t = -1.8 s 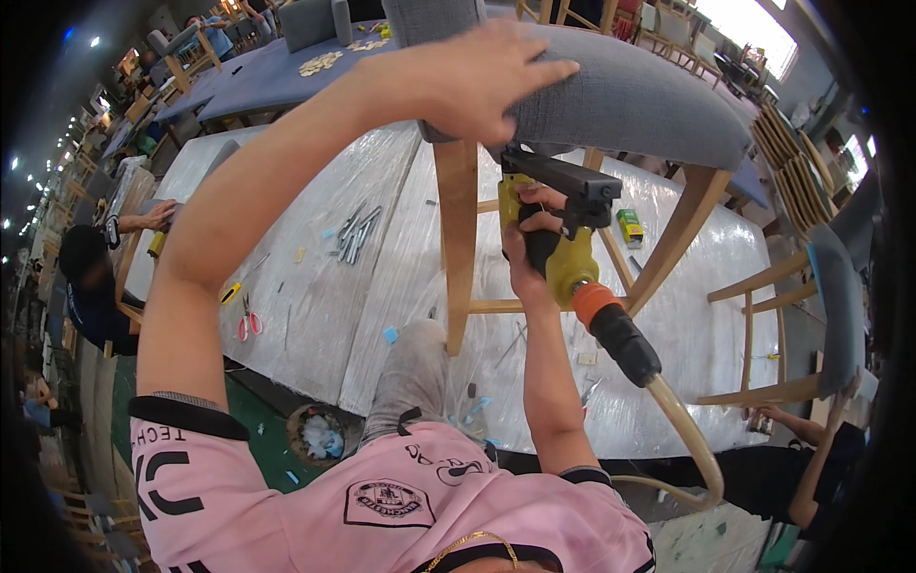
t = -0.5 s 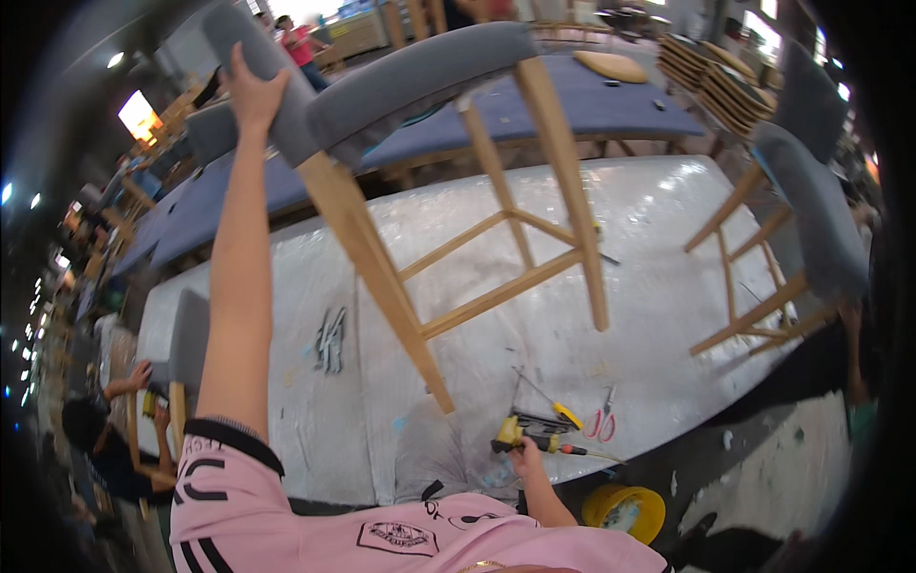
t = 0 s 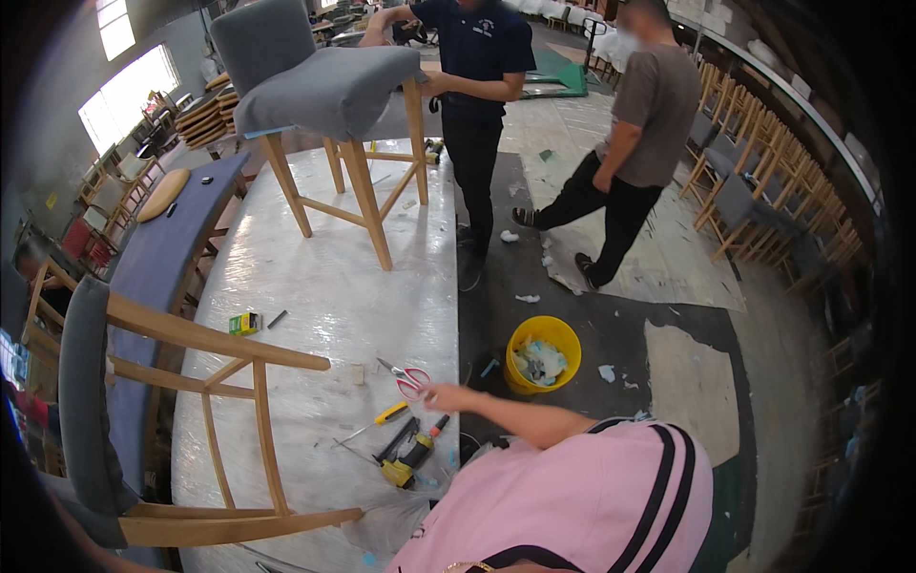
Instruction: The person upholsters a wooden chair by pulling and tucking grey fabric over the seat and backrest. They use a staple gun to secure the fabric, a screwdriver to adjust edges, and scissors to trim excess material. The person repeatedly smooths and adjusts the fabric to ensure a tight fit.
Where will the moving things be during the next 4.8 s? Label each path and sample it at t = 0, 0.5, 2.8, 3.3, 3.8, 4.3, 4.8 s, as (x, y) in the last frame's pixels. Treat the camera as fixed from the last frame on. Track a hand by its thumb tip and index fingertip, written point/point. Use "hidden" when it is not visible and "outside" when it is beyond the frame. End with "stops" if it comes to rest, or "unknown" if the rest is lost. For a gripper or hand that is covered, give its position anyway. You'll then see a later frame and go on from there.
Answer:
grey upholstered wooden chair: (110, 413) (123, 411) (159, 387) (135, 444) (117, 425) (120, 412) (130, 425)
right hand: (429, 407)/(420, 394) (289, 249)/(277, 237) (152, 321)/(142, 291) (113, 390)/(95, 354) (105, 346)/(92, 321) (102, 336)/(103, 313) (117, 320)/(149, 290)

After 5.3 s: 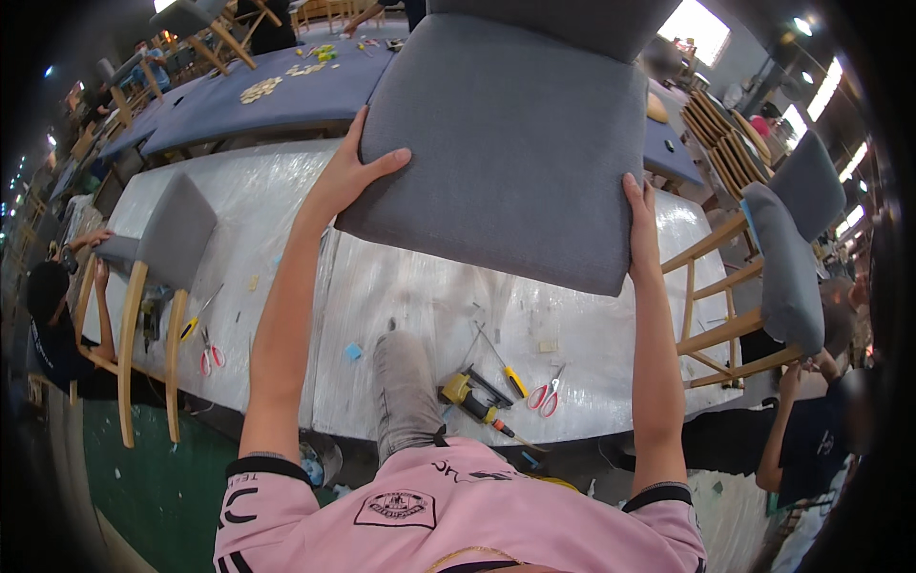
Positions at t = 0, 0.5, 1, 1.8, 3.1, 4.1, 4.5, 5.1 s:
grey upholstered wooden chair: (501, 150) (508, 182) (499, 168) (518, 197) (504, 188) (531, 181) (493, 144) (516, 77)
left hand: (413, 155)/(369, 114) (447, 165)/(380, 99) (634, 196)/(611, 120) (458, 200)/(380, 124) (353, 199)/(342, 173) (449, 133)/(440, 80) (398, 73)/(382, 46) (489, 68)/(439, 25)
right hand: (629, 177)/(636, 180) (633, 217)/(641, 210) (641, 203)/(637, 194) (644, 227)/(645, 220) (638, 236)/(639, 226) (626, 212)/(629, 203) (580, 170)/(584, 169) (594, 135)/(630, 121)

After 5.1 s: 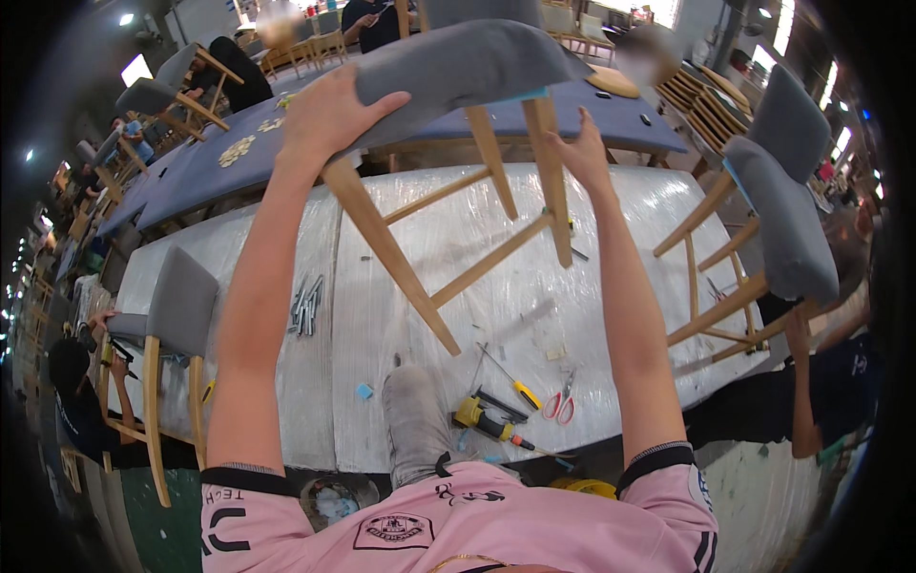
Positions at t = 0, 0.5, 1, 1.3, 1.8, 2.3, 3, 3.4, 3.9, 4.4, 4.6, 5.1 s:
grey upholstered wooden chair: (444, 100) (496, 111) (424, 141) (419, 155) (436, 156) (432, 166) (419, 177) (419, 170) hidden hidden hidden (447, 183)
left hand: (410, 100)/(359, 69) (456, 49)/(440, 39) (353, 66)/(338, 78) (341, 74)/(329, 88) (354, 75)/(339, 87) unknown
right hand: (548, 135)/(584, 110) (568, 159)/(588, 148) (517, 216)/(552, 196) (505, 246)/(536, 223) (508, 247)/(537, 223) (509, 257)/(526, 234) (504, 249)/(543, 235) (507, 264)/(542, 238) (587, 299)/(614, 270) unknown

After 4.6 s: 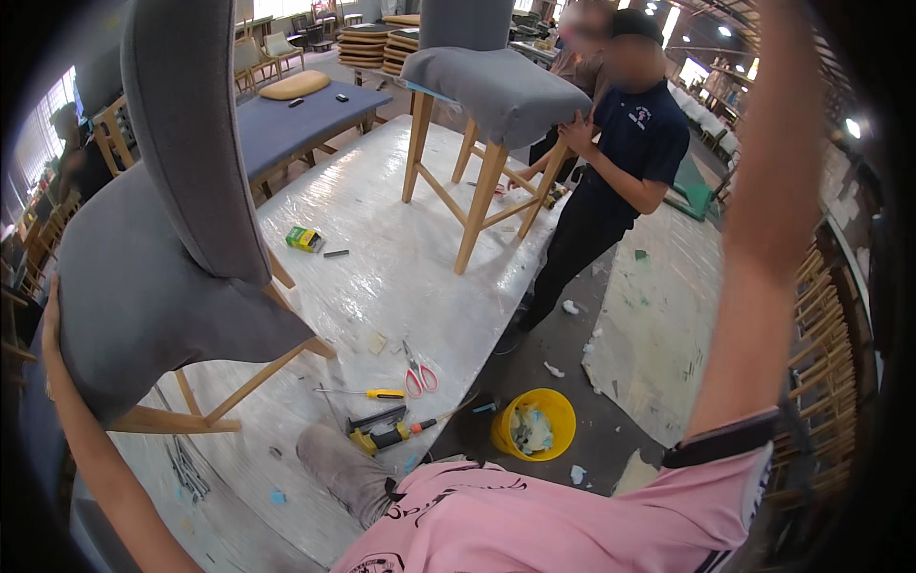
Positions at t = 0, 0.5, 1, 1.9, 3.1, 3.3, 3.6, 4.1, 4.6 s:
scrap of white padding: hidden hidden hidden hidden hidden (200, 274) (229, 264) (519, 450) hidden
right hand: outside (169, 14)/outside outside (217, 157)/(241, 86) (242, 273)/(197, 238) (224, 263)/(206, 253) (258, 299)/(258, 295) (516, 455)/(526, 452) (505, 390)/(507, 391)

